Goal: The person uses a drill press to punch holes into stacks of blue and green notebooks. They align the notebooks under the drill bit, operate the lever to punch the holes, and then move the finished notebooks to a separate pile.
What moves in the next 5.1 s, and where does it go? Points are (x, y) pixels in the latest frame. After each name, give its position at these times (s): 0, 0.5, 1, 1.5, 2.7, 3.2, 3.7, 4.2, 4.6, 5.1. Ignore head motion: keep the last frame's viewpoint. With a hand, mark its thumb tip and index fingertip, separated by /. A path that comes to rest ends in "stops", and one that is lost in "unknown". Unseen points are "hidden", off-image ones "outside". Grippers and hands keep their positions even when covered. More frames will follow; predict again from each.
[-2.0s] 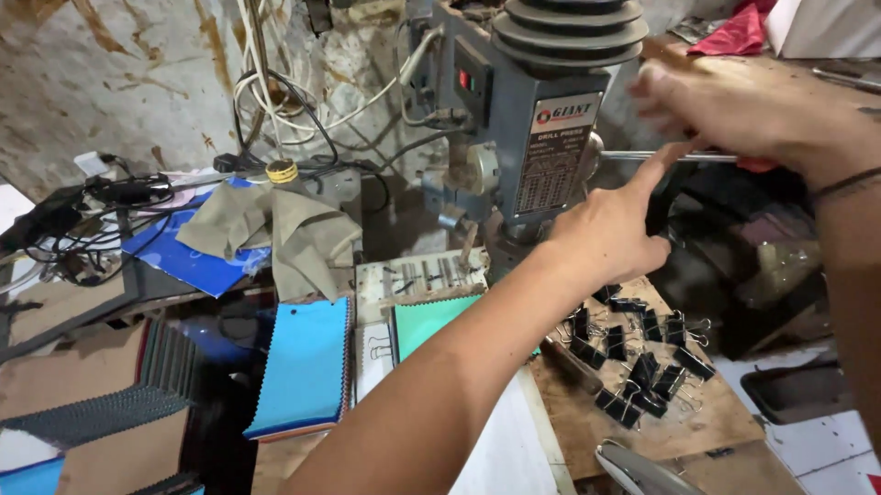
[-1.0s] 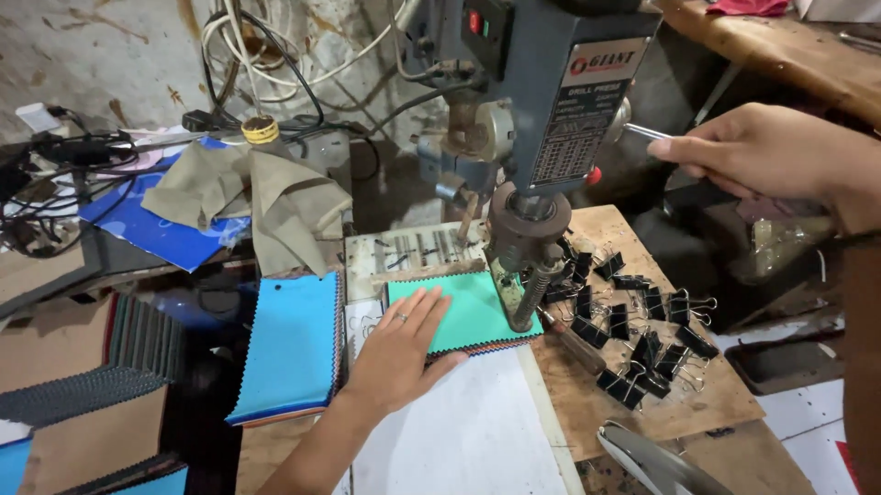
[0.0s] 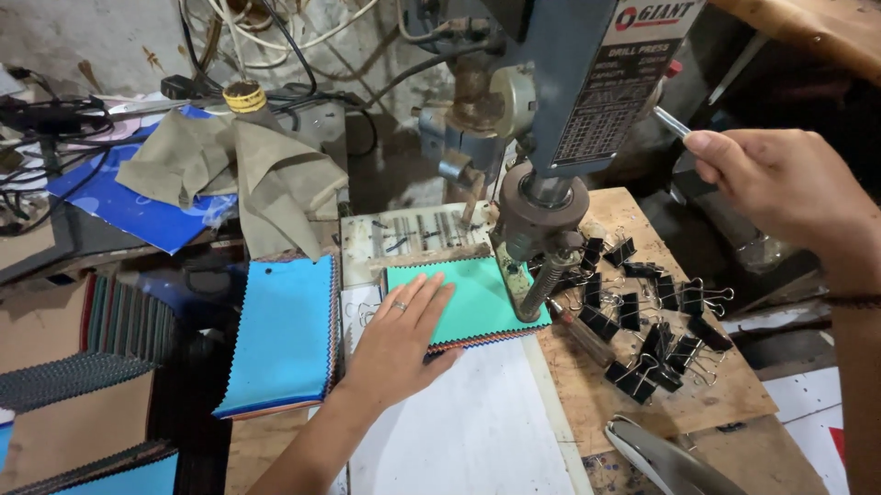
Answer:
green and blue swatch notebook: (465, 301) (456, 304) (454, 307) (456, 308) (455, 307) (452, 306) (447, 308) stops
drill press feed lever with red knobs: (679, 128) (679, 129) (676, 129) (671, 131) (665, 134) (664, 136) (662, 135) (661, 136) (664, 144) (662, 146)
right hand: (692, 135)/(725, 193) (684, 140)/(713, 191) (681, 141)/(710, 197) (677, 144)/(717, 203) (669, 148)/(691, 204) (667, 150)/(691, 206) (665, 149)/(689, 205) (663, 149)/(683, 204) (645, 157)/(678, 204) (648, 157)/(670, 203)

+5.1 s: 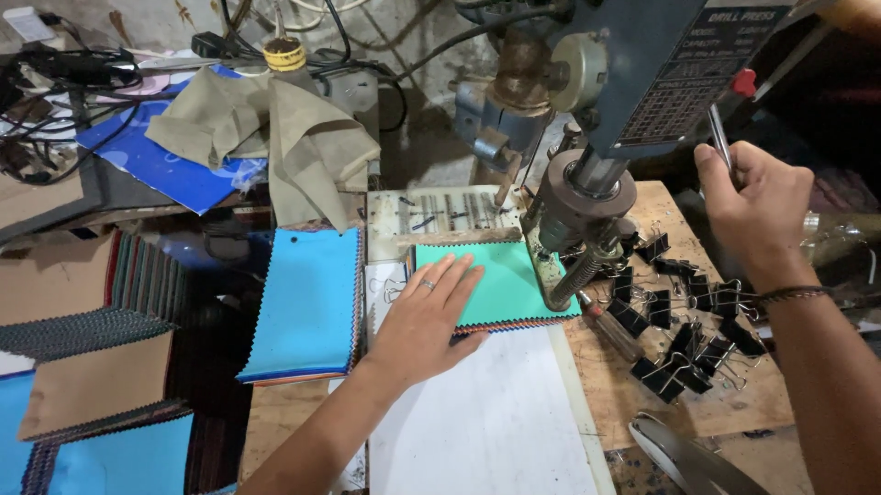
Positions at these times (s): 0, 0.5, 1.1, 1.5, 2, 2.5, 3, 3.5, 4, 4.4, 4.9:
drill press feed lever with red knobs: (720, 138) (717, 139) (715, 137) (712, 137) (710, 139) (709, 140) (707, 141) (705, 144) (702, 146) (698, 145) (727, 126)
right hand: (702, 148)/(723, 199) (701, 147)/(725, 199) (693, 147)/(729, 201) (691, 144)/(719, 199) (692, 143)/(714, 198) (690, 142)/(712, 197) (692, 141)/(709, 192) (696, 144)/(705, 187) (694, 141)/(701, 182) (694, 145)/(699, 182) unknown

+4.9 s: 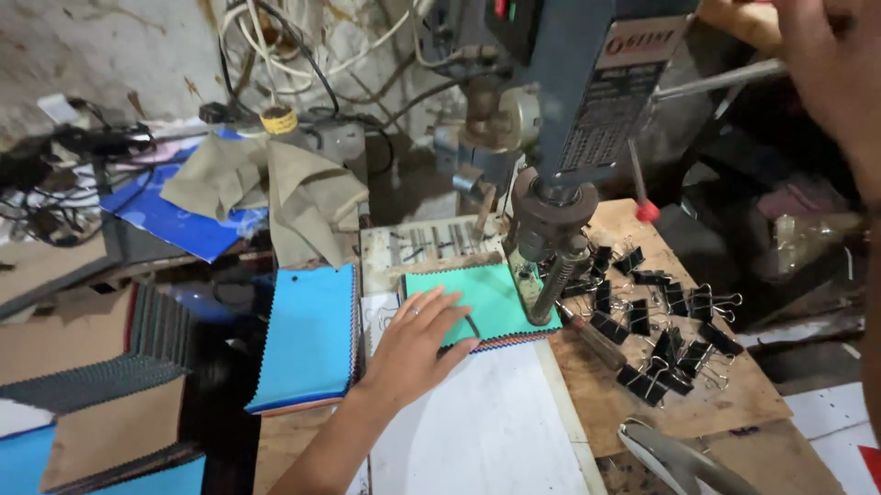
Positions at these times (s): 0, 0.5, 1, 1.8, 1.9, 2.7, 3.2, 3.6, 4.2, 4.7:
green and blue swatch notebook: (480, 305) (475, 306) (475, 306) (474, 457) (462, 469) outside outside outside outside outside
drill press feed lever with red knobs: (658, 145) (691, 126) (707, 80) (693, 154) stops
wooden-handled screwdriver: (591, 338) (591, 338) (591, 338) (633, 341) (691, 361) (638, 492) outside (686, 484) (609, 383) (609, 383)
left hand: (475, 345)/(471, 314) (437, 362)/(445, 325) (406, 356)/(440, 320) outside/(440, 455) (469, 424)/(434, 392) (510, 431)/(490, 400) (512, 438)/(484, 402) (504, 435)/(476, 402) (505, 454)/(475, 413) (539, 489)/(512, 417)

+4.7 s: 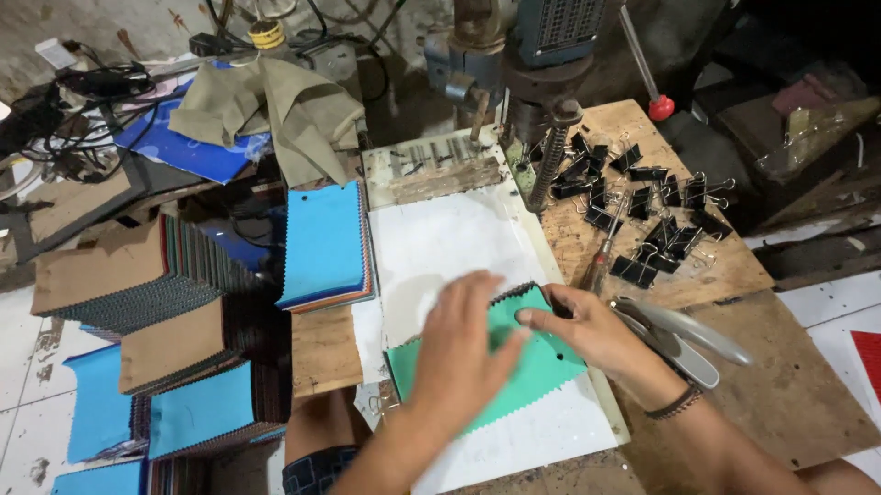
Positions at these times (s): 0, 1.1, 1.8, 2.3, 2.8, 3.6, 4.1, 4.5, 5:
green and blue swatch notebook: (485, 363) (498, 404) (482, 377) (492, 399) (483, 406) (287, 203) (308, 240) (310, 228) (307, 232)
left hand: (529, 337)/(507, 287) (428, 342)/(442, 341) (495, 488)/(447, 424) (431, 456)/(445, 450) (450, 432)/(450, 436) (264, 228)/(272, 228) (282, 250)/(291, 255) (283, 250)/(290, 256) (245, 234)/(258, 233)
right hand: (523, 314)/(518, 309) (622, 377)/(532, 387) (530, 398)/(519, 373) (521, 425)/(524, 398) unknown

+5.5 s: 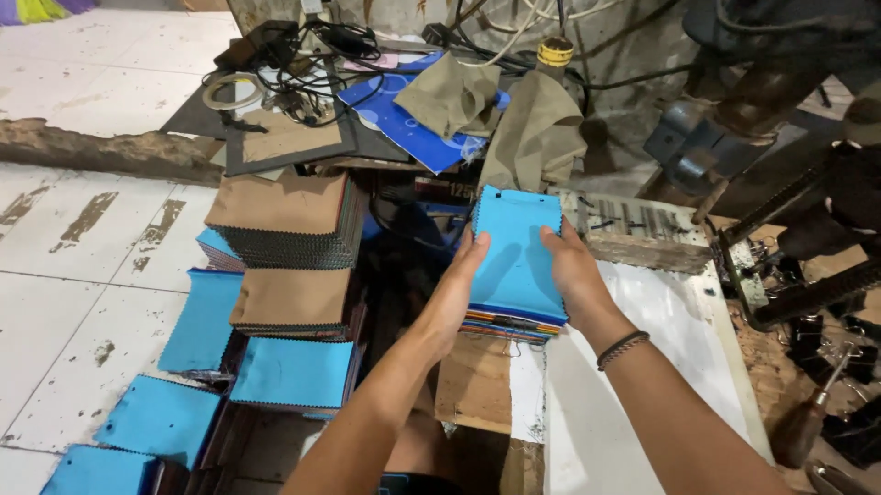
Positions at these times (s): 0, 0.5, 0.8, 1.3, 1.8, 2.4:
left hand: (486, 235)/(469, 229) (480, 241)/(468, 247) (452, 334)/(456, 293) (469, 347)/(462, 306) (471, 336)/(469, 312) (485, 338)/(484, 289)
right hand: (540, 222)/(559, 218) (558, 218)/(544, 229) (525, 330)/(524, 283) (524, 339)/(507, 287) (518, 331)/(507, 288) (509, 348)/(510, 325)

